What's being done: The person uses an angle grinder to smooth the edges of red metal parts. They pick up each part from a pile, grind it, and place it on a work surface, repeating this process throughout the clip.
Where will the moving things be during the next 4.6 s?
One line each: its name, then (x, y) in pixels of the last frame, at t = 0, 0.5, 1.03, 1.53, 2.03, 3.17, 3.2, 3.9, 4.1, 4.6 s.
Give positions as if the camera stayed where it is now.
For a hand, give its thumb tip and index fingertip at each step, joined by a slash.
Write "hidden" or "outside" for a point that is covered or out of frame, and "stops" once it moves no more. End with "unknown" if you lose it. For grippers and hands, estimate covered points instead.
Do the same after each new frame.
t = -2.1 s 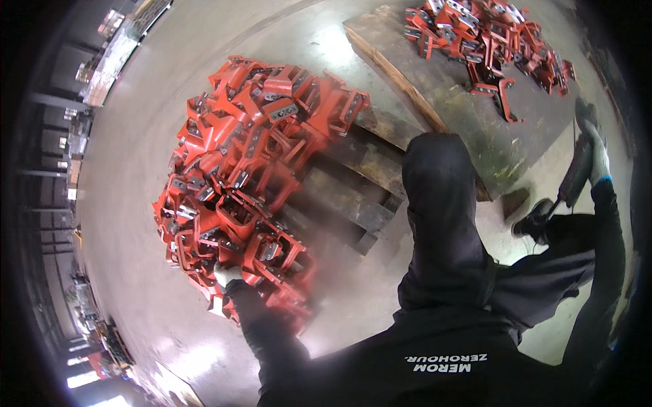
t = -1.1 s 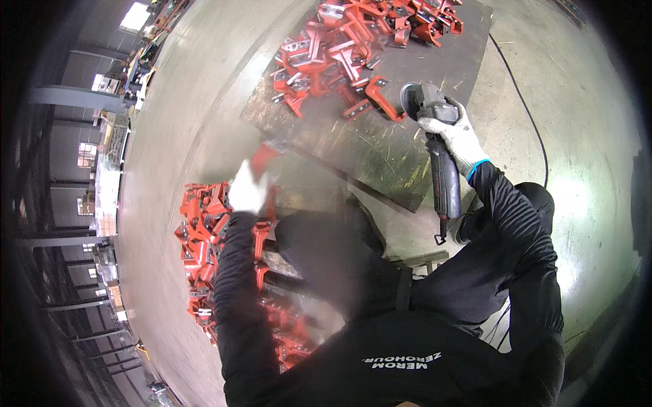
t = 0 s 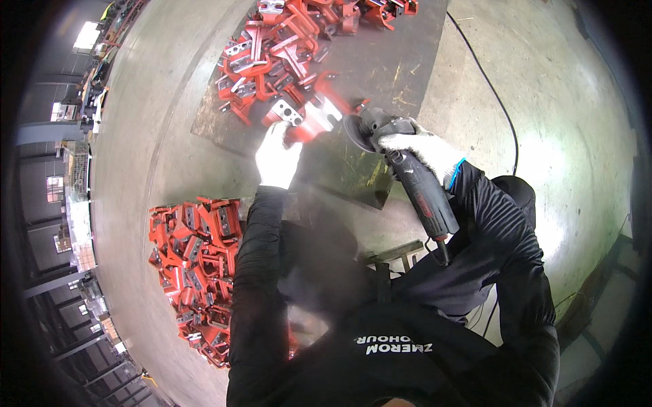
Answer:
black and grey angle grinder: (405, 171) (392, 161) (393, 163) (393, 162) (395, 159) (399, 163) (396, 158) (404, 162) (399, 150) (395, 147)
red metal bracket: (306, 118) (307, 118) (308, 119) (309, 119) (312, 120) (312, 120) (313, 121) (293, 123) (305, 148) (353, 159)
left hand: (299, 140)/(290, 122) (305, 135)/(294, 116) (303, 139)/(294, 120) (308, 136)/(294, 119) (311, 140)/(301, 121) (306, 140)/(300, 122) (306, 141)/(301, 122) (293, 127)/(267, 112) (299, 145)/(295, 139) (332, 170)/(337, 151)
right hand: (387, 144)/(386, 128) (366, 149)/(385, 105) (368, 154)/(384, 111) (369, 152)/(380, 111) (371, 145)/(387, 105) (374, 147)/(386, 112) (375, 142)/(387, 110) (389, 136)/(390, 119) (379, 129)/(395, 97) (373, 134)/(391, 95)

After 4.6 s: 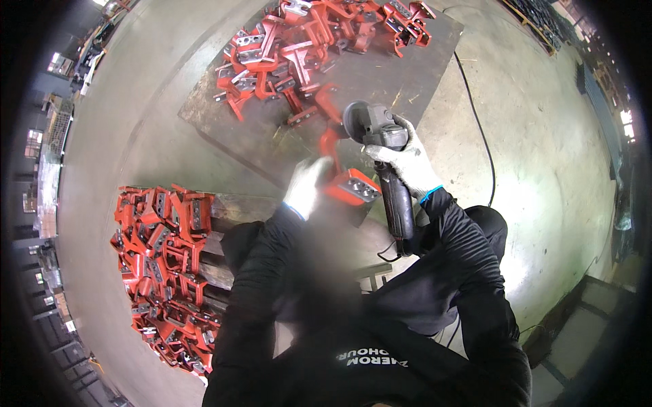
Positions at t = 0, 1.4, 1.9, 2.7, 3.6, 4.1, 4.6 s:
black and grey angle grinder: (388, 168) (361, 136) (363, 132) (361, 135) (399, 170) (372, 172) (386, 182)
red metal bracket: (342, 173) (357, 166) (353, 159) (353, 164) (330, 151) (301, 150) (311, 152)
left hand: (320, 180)/(328, 162) (332, 152)/(348, 154) (329, 155)/(344, 154) (325, 157)/(340, 155) (310, 144)/(314, 140) (293, 145)/(292, 146) (292, 143)/(297, 144)
right hand: (371, 152)/(393, 118) (363, 170)/(373, 124) (366, 170)/(376, 126) (370, 165)/(376, 123) (380, 158)/(406, 124) (360, 194)/(373, 141) (375, 178)/(385, 137)

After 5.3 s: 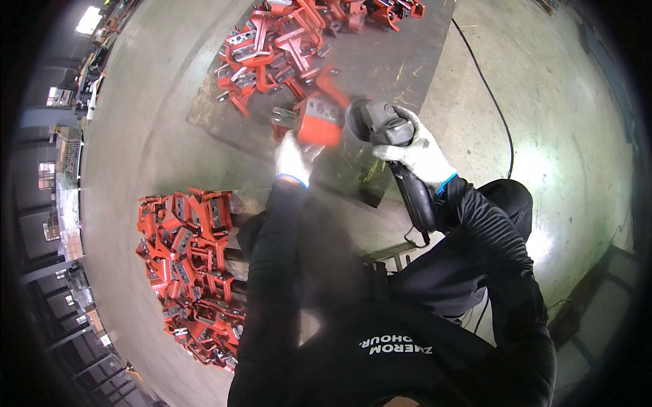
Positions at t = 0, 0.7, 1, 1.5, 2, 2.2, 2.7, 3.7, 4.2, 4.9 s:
black and grey angle grinder: (397, 160) (385, 152) (396, 159) (387, 146) (408, 160) (405, 171) (374, 164) (393, 196) (391, 184) (387, 184)
red metal bracket: (312, 121) (316, 125) (312, 125) (309, 128) (324, 148) (331, 152) (333, 162) (336, 148) (340, 145) (344, 144)
left hand: (290, 130)/(302, 122) (305, 128)/(316, 125) (291, 131)/(303, 128) (295, 131)/(306, 126) (315, 148)/(309, 139) (328, 158)/(312, 146) (323, 172)/(312, 157) (328, 163)/(316, 148) (331, 161)/(323, 145) (329, 158)/(324, 147)
right hand: (384, 155)/(391, 115) (365, 164)/(376, 114) (376, 164)/(389, 117) (377, 169)/(386, 115) (394, 158)/(410, 124) (391, 170)/(403, 134) (339, 153)/(345, 127) (372, 185)/(385, 153) (379, 179)/(385, 148) (364, 177)/(358, 148)

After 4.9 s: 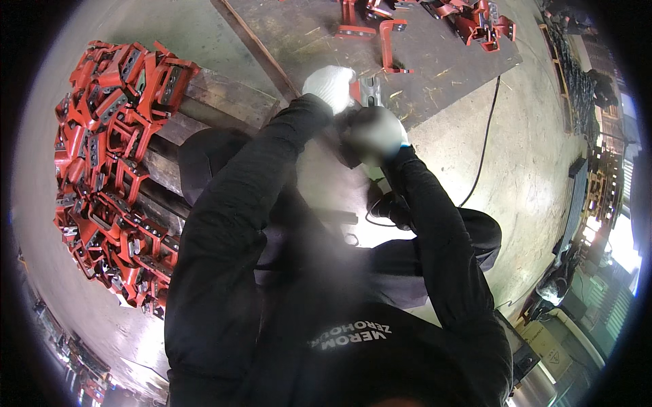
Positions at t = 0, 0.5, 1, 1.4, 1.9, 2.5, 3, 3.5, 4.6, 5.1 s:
black and grey angle grinder: (373, 153) (374, 133) (381, 126) (375, 123) (368, 108) (474, 149) (512, 179) (499, 158) (482, 152) (462, 144)
red metal bracket: (364, 92) (364, 90) (362, 92) (358, 93) (351, 96) (329, 105) (493, 42) (476, 36) stops
red metal bracket: hidden hidden hidden hidden hidden hidden hidden hidden (134, 249) (74, 223)
left hand: (348, 94)/(349, 81) (350, 98)/(348, 78) (350, 100)/(348, 79) (349, 102)/(348, 80) (344, 103)/(342, 84) (341, 109)/(337, 86) (511, 33)/(493, 20) (203, 65)/(199, 59) (138, 255)/(126, 250) (97, 230)/(67, 198)
right hand: (355, 132)/(366, 103) (363, 141)/(376, 115) (366, 118)/(389, 92) (367, 114)/(378, 88) (375, 102)/(381, 84) (496, 120)/(492, 117) (548, 164)/(541, 152) (534, 137)/(527, 125) (507, 120)/(502, 111) (485, 120)/(477, 109)

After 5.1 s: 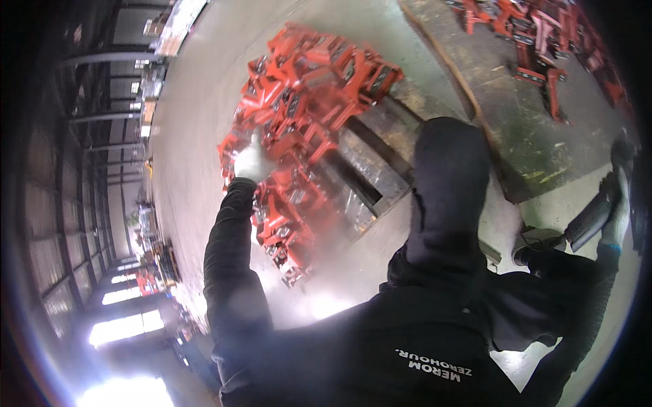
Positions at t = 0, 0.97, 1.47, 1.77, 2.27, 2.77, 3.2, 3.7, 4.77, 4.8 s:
black and grey angle grinder: (601, 203) (608, 203) (609, 202) (608, 202) (600, 197) (590, 194) (589, 192) (583, 200) (582, 191) (581, 191)
red metal bracket: (255, 146) (536, 144) (528, 146) (528, 146) (534, 146) (547, 97) (553, 107) (555, 82) (556, 93) (556, 93)
left hand: (275, 161)/(256, 125) (522, 139)/(530, 122) (530, 75)/(531, 78) (515, 105)/(510, 96) (516, 138)/(517, 130) (525, 104)/(522, 86) (529, 111)/(537, 92) (538, 94)/(530, 69) (537, 103)/(537, 77) (537, 103)/(537, 77)
right hand: (620, 181)/(615, 170) (623, 177)/(627, 179) (624, 177)/(627, 175) (622, 176)/(626, 177) (612, 174)/(624, 177) (602, 168)/(608, 157) (601, 164)/(597, 153) (592, 171)/(589, 157) (586, 169)/(595, 150) (586, 169)/(595, 150)

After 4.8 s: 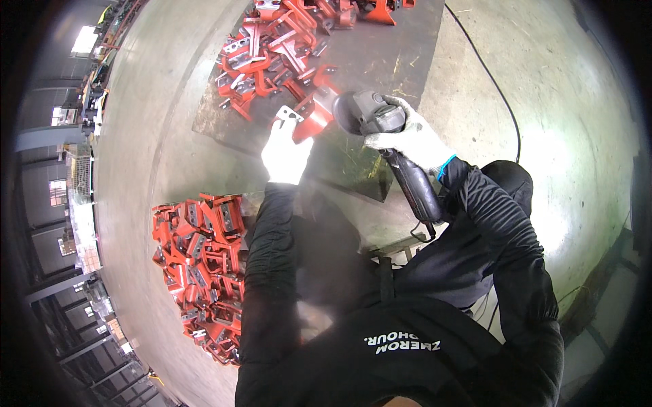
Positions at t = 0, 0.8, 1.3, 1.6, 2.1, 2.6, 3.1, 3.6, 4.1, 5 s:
black and grey angle grinder: (394, 155) (396, 150) (397, 152) (397, 152) (396, 148) (409, 156) (394, 133) (400, 139) (365, 111) (364, 110)
red metal bracket: (309, 116) (315, 121) (316, 123) (316, 122) (320, 122) (295, 112) (344, 151) (335, 146) (365, 145) (354, 138)
left hand: (311, 135)/(293, 117) (317, 141)/(300, 120) (314, 144)/(304, 122) (314, 142)/(304, 121) (315, 144)/(305, 122) (297, 125)/(279, 115) (330, 139)/(333, 134) (326, 152)/(324, 136) (339, 138)/(357, 132) (329, 138)/(344, 130)
right hand: (371, 143)/(381, 104) (373, 137)/(385, 96) (374, 138)/(387, 96) (373, 139)/(385, 98) (379, 126)/(383, 102) (392, 130)/(391, 115) (372, 123)/(392, 78) (378, 125)/(396, 88) (373, 136)/(373, 95) (375, 137)/(374, 95)

